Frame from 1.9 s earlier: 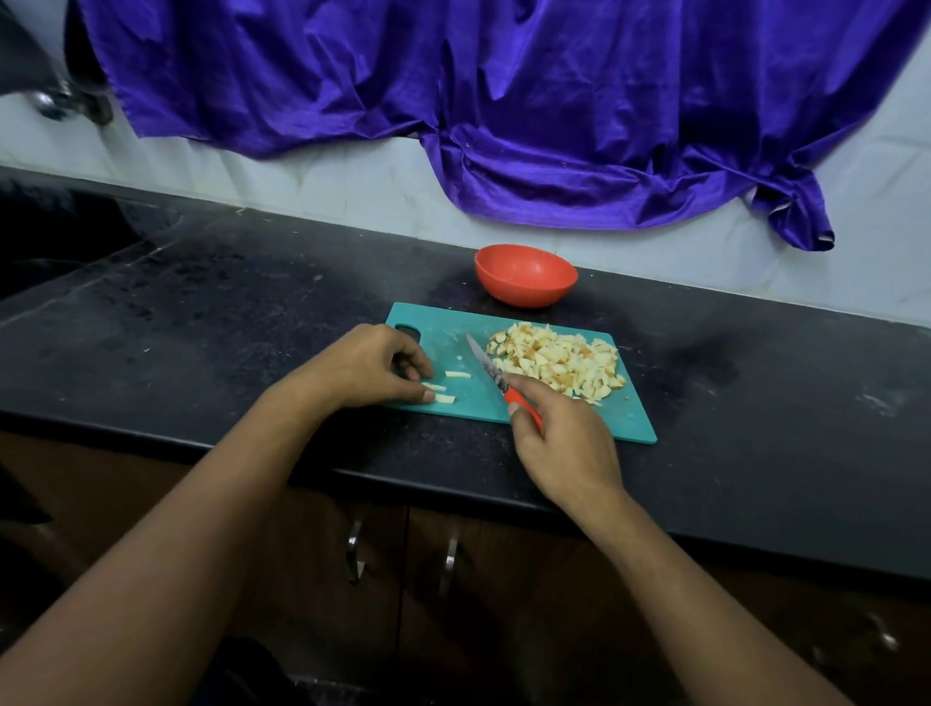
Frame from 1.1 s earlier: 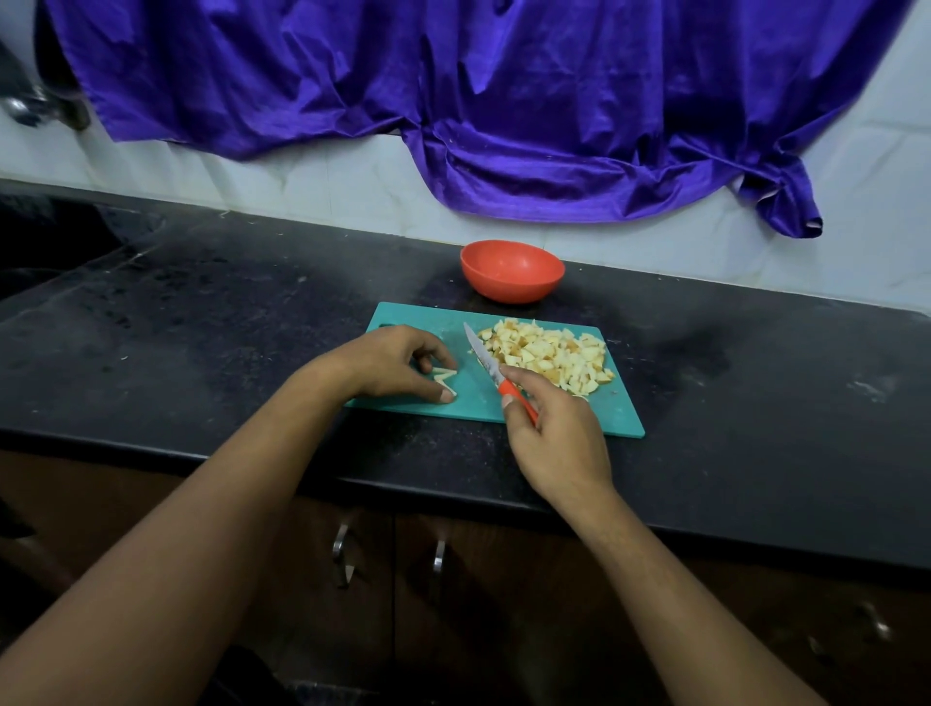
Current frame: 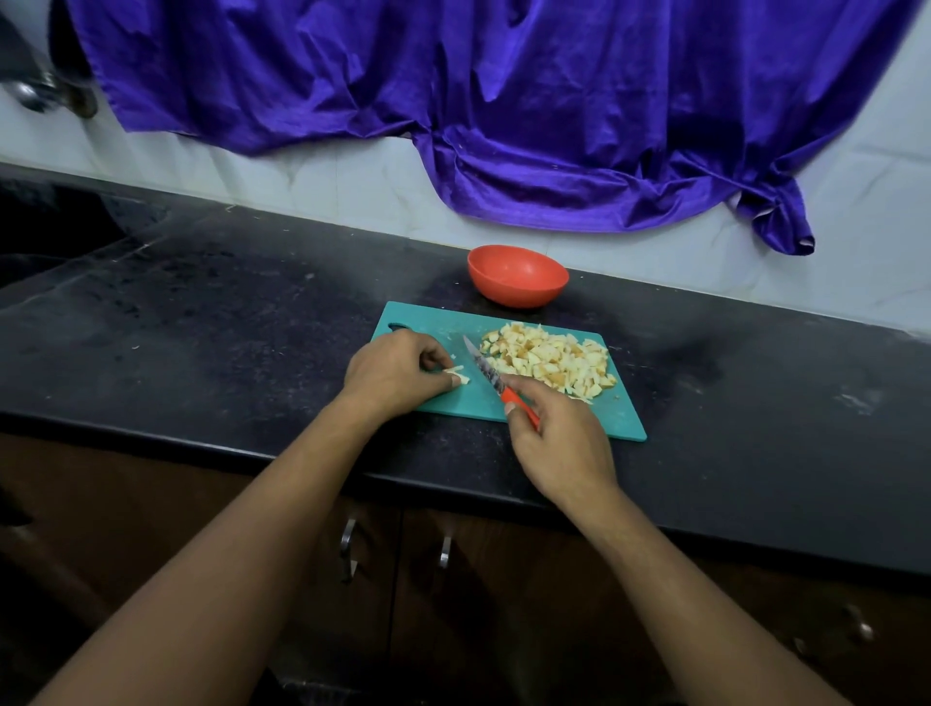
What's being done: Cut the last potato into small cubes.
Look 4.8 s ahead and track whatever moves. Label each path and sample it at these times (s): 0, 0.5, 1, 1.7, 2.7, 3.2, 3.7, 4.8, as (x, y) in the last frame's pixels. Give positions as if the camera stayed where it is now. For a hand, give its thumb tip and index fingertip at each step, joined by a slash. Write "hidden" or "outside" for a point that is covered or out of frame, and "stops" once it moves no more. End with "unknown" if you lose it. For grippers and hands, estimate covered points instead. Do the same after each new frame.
knife with orange handle: (503, 390) (487, 382) (466, 384) (502, 391) (485, 396) (530, 369) (547, 375) (662, 411)
bunch of thin potato strips: (457, 376) (457, 376) (451, 375) (450, 376) (443, 378) (476, 371) hidden hidden
left hand: (459, 373)/(447, 363) (460, 369)/(445, 366) (451, 373)/(440, 372) (450, 373)/(443, 370) (438, 374)/(436, 374) (459, 348)/(462, 350) (504, 325)/(498, 338) (492, 339)/(484, 328)
right hand: (510, 398)/(504, 366) (492, 385)/(481, 354) (472, 392)/(467, 361) (502, 393)/(497, 363) (487, 398)/(479, 363) (537, 371)/(527, 350) (553, 376)/(541, 362) (638, 366)/(643, 357)

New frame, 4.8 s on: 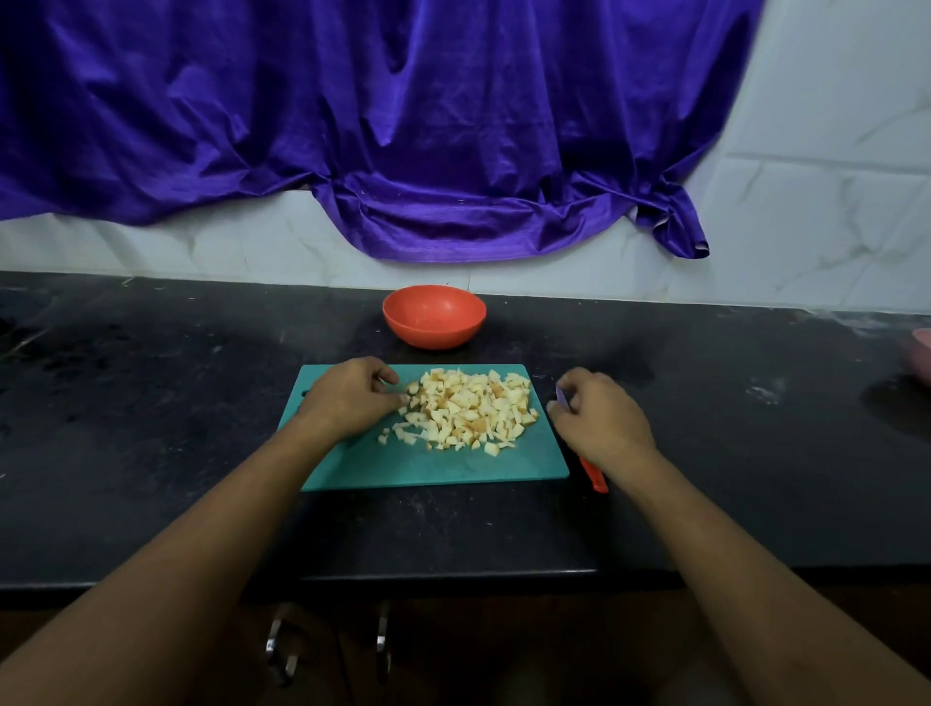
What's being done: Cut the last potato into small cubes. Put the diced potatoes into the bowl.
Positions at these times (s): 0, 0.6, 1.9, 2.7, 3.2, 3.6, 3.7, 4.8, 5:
pile of diced potatoes: (465, 409) (465, 409) (465, 409) (446, 408) (435, 402) (439, 368) (442, 348) (450, 414) (450, 414)
left hand: (407, 396)/(398, 385) (402, 377)/(408, 365) (384, 353)/(406, 339) (409, 423)/(431, 374) (415, 418)/(426, 384) (418, 379)/(425, 369) (422, 357)/(428, 349) (424, 324)/(436, 320) (415, 404)/(424, 362)
right hand: (553, 400)/(558, 389) (514, 376)/(501, 382) (470, 343)/(453, 338) (454, 435)/(459, 372) (440, 413)/(429, 378) (446, 378)/(439, 365) (447, 357)/(441, 345) (464, 317)/(457, 318) (465, 396)/(473, 357)

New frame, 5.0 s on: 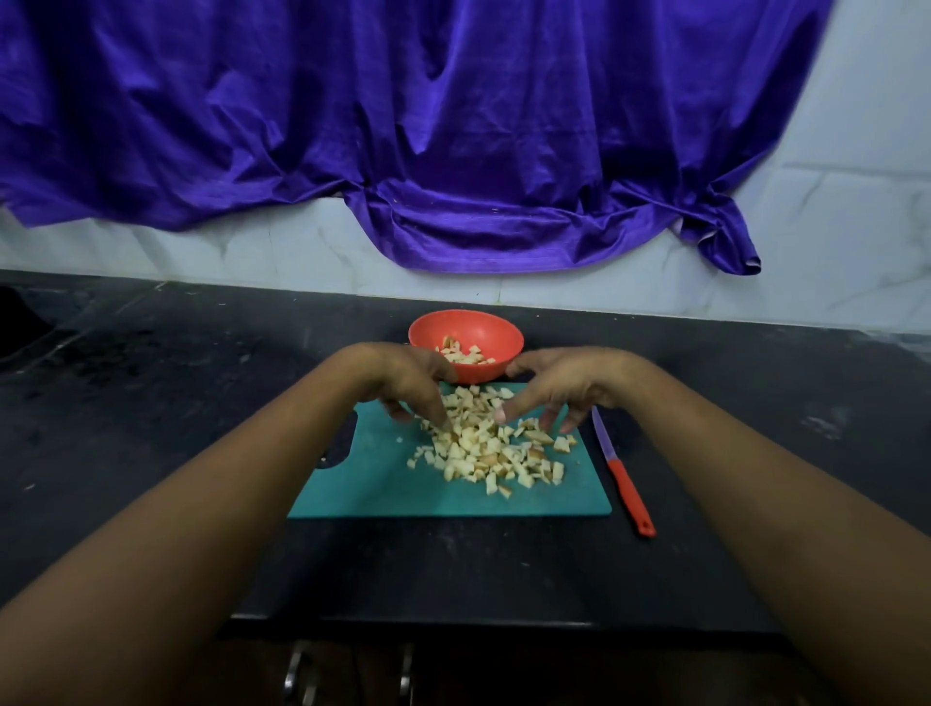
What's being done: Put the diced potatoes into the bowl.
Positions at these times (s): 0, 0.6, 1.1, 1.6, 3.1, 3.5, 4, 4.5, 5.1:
pile of diced potatoes: (483, 440) (472, 427) (475, 404) (480, 323) (480, 459) (480, 459) (480, 459) (478, 454) (477, 450)
left hand: (447, 428)/(456, 381) (454, 449)/(466, 409) (463, 414)/(471, 395) (465, 323)/(469, 319) (532, 404)/(530, 404) (461, 418)/(462, 409) (434, 426)/(426, 434) (444, 421)/(440, 425) (447, 430)/(443, 433)
right hand: (500, 423)/(507, 378) (482, 460)/(474, 416) (485, 421)/(474, 411) (487, 329)/(477, 316) (555, 269)/(501, 299) (535, 393)/(527, 392) (562, 415)/(560, 412) (519, 418)/(503, 423) (516, 436)/(506, 441)

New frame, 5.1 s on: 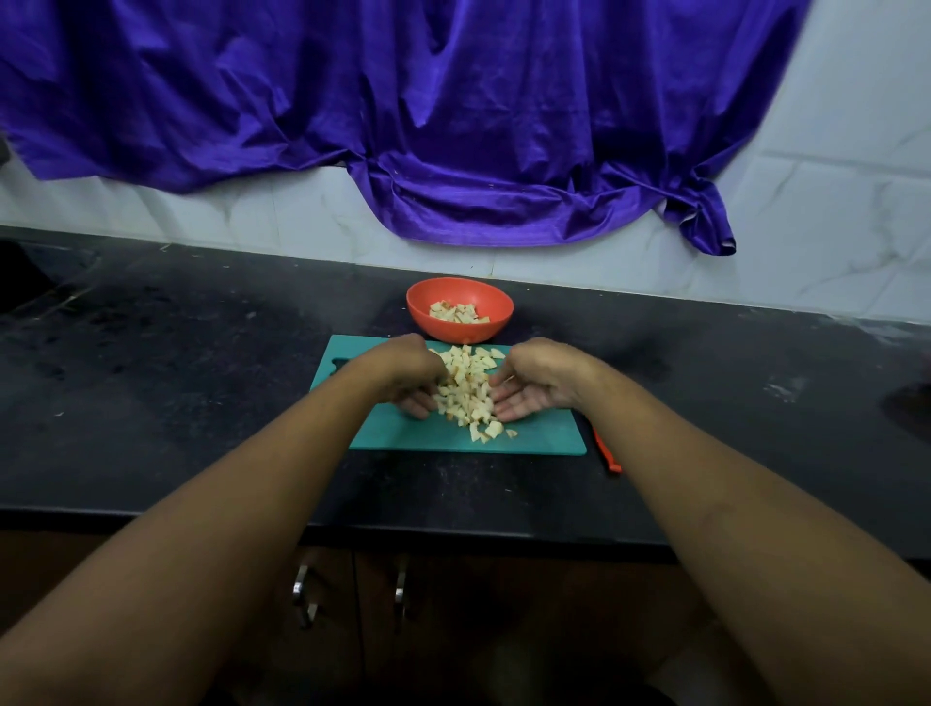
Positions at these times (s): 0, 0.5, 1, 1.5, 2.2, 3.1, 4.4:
pile of diced potatoes: (468, 390) (471, 387) (461, 381) (463, 380) (461, 383) (463, 386) (478, 308)
left hand: (441, 378)/(437, 382) (447, 417)/(468, 430) (445, 387)/(465, 390) (427, 347)/(442, 351) (430, 350)/(449, 347) (424, 366)/(440, 344) (458, 325)/(469, 313)
right hand: (504, 385)/(495, 391) (525, 407)/(509, 428) (508, 382)/(481, 388) (520, 343)/(508, 351) (496, 350)/(475, 346) (506, 357)/(490, 344) (481, 329)/(469, 315)

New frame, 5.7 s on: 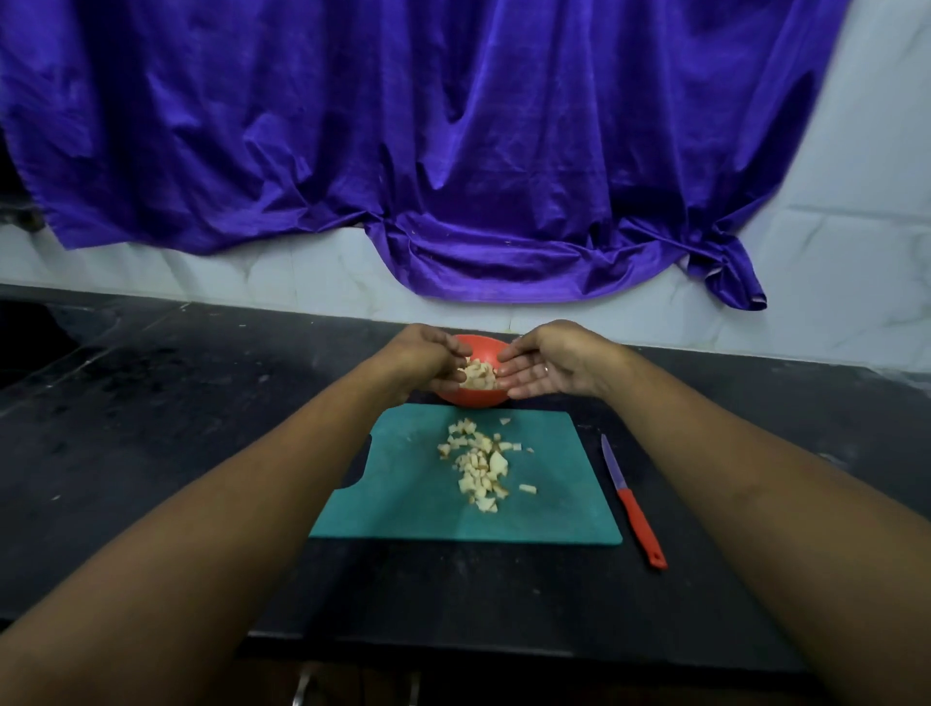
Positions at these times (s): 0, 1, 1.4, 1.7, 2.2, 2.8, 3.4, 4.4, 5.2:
pile of diced potatoes: (479, 463) (479, 463) (481, 465) (481, 465) (481, 472) (478, 468) (477, 460) (509, 436) (504, 434)
left hand: (450, 369)/(466, 360) (440, 430)/(458, 417) (439, 434)/(471, 429) (436, 437)/(458, 427) (461, 468)/(442, 436) (471, 506)/(450, 446) (464, 479)/(471, 462) (498, 406)/(528, 414) (509, 407)/(526, 404)
right hand: (515, 355)/(501, 366) (534, 426)/(524, 431) (517, 427)/(490, 435) (514, 434)/(503, 437) (531, 476)/(525, 453) (510, 494)/(503, 434) (484, 480)/(473, 457) (517, 431)/(489, 401) (510, 426)/(484, 397)

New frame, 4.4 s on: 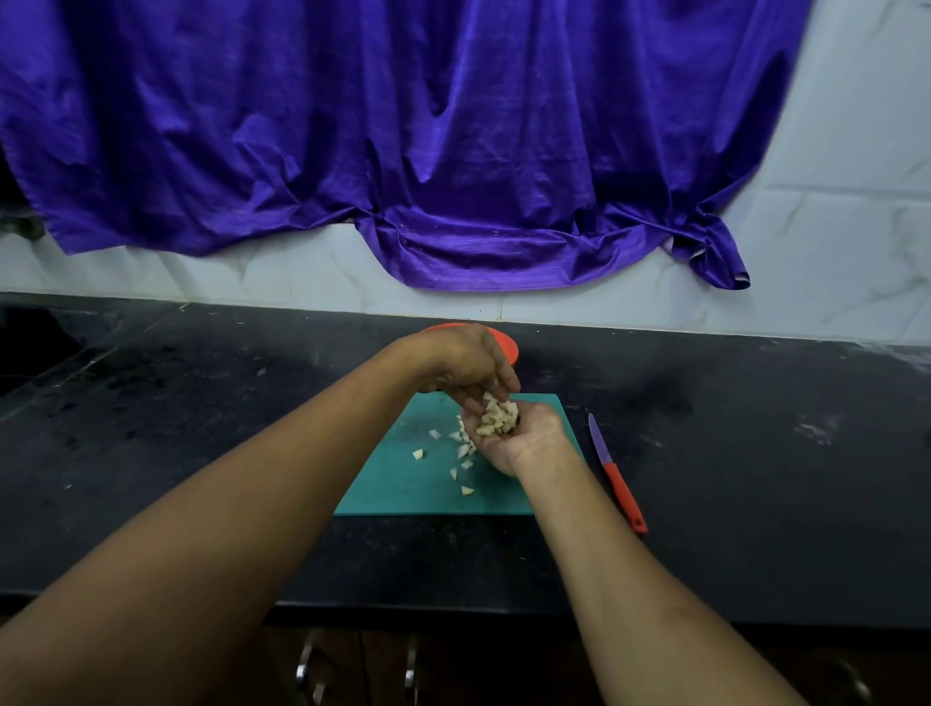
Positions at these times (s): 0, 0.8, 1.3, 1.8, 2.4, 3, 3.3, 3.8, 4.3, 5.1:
pile of diced potatoes: (496, 416) (493, 415) (517, 364) (458, 360) stops
left hand: (484, 388)/(512, 394) (494, 388)/(510, 384) (449, 377)/(456, 378) (438, 408)/(445, 409) (417, 421)/(423, 421) (422, 451)/(441, 435) (401, 437)/(412, 422) (422, 440)/(427, 419) (439, 461)/(436, 425) (451, 453)/(449, 437)
right hand: (505, 412)/(476, 384) (497, 407)/(471, 380) (525, 360)/(496, 343) (480, 301)/(462, 313) (484, 328)/(473, 335) (477, 432)/(453, 439) (475, 478)/(477, 459) (507, 415)/(499, 411) (483, 428)/(476, 412) (456, 468)/(455, 433)

